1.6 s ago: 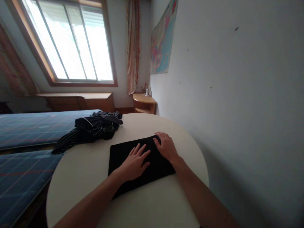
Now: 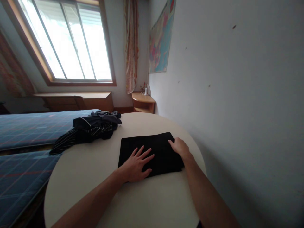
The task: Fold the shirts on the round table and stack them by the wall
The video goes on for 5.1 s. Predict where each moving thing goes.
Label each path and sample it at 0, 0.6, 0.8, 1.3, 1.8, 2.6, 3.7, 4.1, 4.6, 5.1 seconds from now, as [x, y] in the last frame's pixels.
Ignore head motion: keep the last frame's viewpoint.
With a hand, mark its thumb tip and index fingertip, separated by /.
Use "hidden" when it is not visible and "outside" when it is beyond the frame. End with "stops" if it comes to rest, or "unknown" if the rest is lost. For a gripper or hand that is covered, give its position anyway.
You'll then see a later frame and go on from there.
black folded shirt: [150, 155] [151, 154] [150, 155] [141, 158] [134, 157] [133, 158] [155, 140] [167, 129] [173, 127] [174, 126]
left hand: [151, 171]/[156, 155] [153, 170]/[156, 156] [147, 158]/[149, 150] [122, 140]/[124, 142] [120, 136]/[120, 143] [123, 141]/[125, 136] [132, 150]/[131, 142] [132, 150]/[131, 142] unknown
right hand: [170, 140]/[174, 142] [169, 136]/[166, 131] [167, 132]/[163, 129] [142, 132]/[141, 127] [120, 150]/[120, 147] [116, 177]/[121, 156] [139, 154]/[141, 145] [157, 139]/[156, 133] [168, 137]/[166, 130] [165, 138]/[166, 133]

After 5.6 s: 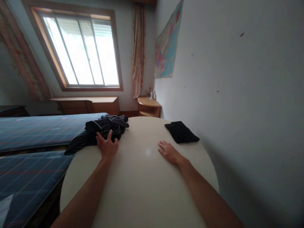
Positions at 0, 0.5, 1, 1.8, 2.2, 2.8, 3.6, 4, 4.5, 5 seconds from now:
dark gray polo shirt: [104, 127] [104, 127] [103, 127] [138, 145] [144, 147] [149, 153] [155, 160] [157, 157] [155, 158] [153, 155]
left hand: [116, 138]/[111, 131] [109, 134]/[104, 128] [109, 134]/[106, 129] [147, 157]/[157, 149] [142, 150]/[142, 137] [143, 146]/[141, 136] [151, 157]/[152, 147] [152, 160]/[151, 141] [147, 149]/[147, 141] [141, 146]/[137, 136]

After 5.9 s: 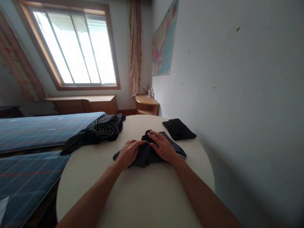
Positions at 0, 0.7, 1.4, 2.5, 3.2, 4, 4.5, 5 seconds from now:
dark gray polo shirt: [148, 151] [152, 148] [148, 147] [142, 132] [144, 133] [146, 133] [146, 139] [145, 145]
left hand: [138, 146]/[145, 142] [139, 146]/[141, 145] [135, 147]/[132, 136] [128, 120]/[124, 112] [142, 152]/[145, 150] [136, 146]/[138, 145] [145, 152]/[147, 151] [135, 150]/[136, 147]
right hand: [151, 144]/[147, 135] [165, 131]/[164, 131] [170, 141]/[172, 138] [164, 124]/[164, 116] [149, 152]/[146, 150] [167, 134]/[165, 133] [149, 160]/[146, 151] [155, 153]/[153, 154]

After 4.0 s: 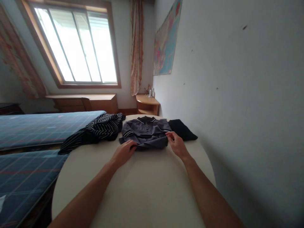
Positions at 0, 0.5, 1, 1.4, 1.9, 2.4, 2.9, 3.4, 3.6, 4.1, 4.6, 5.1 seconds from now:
dark gray polo shirt: [146, 134] [146, 140] [145, 146] [145, 146] [145, 147] [144, 146] [143, 146] [144, 145] [143, 143] [143, 144] [144, 147] [145, 148]
left hand: [135, 147]/[137, 146] [145, 154]/[146, 153] [135, 151]/[136, 147] [132, 149]/[131, 147] [142, 157]/[145, 147] [145, 171]/[150, 154] [152, 183]/[163, 170] [151, 177]/[158, 163] [148, 171]/[152, 157] [146, 168]/[149, 157] [157, 186]/[167, 172] [160, 180]/[165, 170]
right hand: [167, 136]/[165, 134] [148, 162]/[146, 152] [155, 155]/[153, 156] [159, 148]/[158, 149] [168, 144]/[167, 140] [177, 138]/[174, 133] [175, 142]/[172, 133] [160, 148]/[158, 147] [161, 154]/[156, 149] [169, 147]/[161, 145] [164, 147]/[162, 146] [157, 149]/[155, 145]

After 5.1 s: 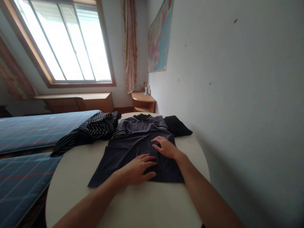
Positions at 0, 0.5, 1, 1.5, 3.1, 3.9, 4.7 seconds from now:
dark gray polo shirt: [141, 146] [141, 146] [141, 146] [143, 149] [144, 149] [144, 149] [144, 156]
left hand: [156, 175]/[161, 165] [146, 162]/[149, 153] [149, 166]/[151, 153] [154, 174]/[154, 158] unknown
right hand: [154, 146]/[152, 142] [156, 147]/[153, 141] [158, 146]/[157, 137] [155, 152]/[158, 142] [162, 112]/[160, 112] [149, 126]/[148, 125] [147, 141]/[150, 135]

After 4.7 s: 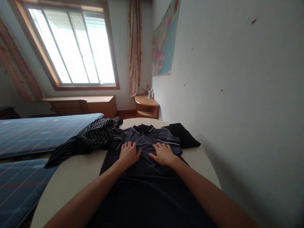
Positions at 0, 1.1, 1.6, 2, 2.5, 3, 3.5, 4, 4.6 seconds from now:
dark gray polo shirt: [144, 171] [146, 162] [147, 163] [147, 160] [146, 162] [146, 163] [144, 164] [145, 161] [146, 161]
left hand: [141, 150]/[136, 145] [141, 148]/[138, 140] [141, 148]/[138, 140] [141, 147]/[138, 139] [140, 148]/[138, 139] [138, 137]/[139, 133] [139, 130]/[142, 127] [136, 122]/[137, 123] [140, 132]/[136, 128]
right hand: [149, 154]/[153, 146] [151, 127]/[150, 126] [148, 128]/[149, 127] [153, 120]/[152, 119] [149, 127]/[150, 127] [151, 130]/[150, 130] [153, 132]/[153, 131] [154, 126]/[154, 126] [163, 131]/[164, 129]

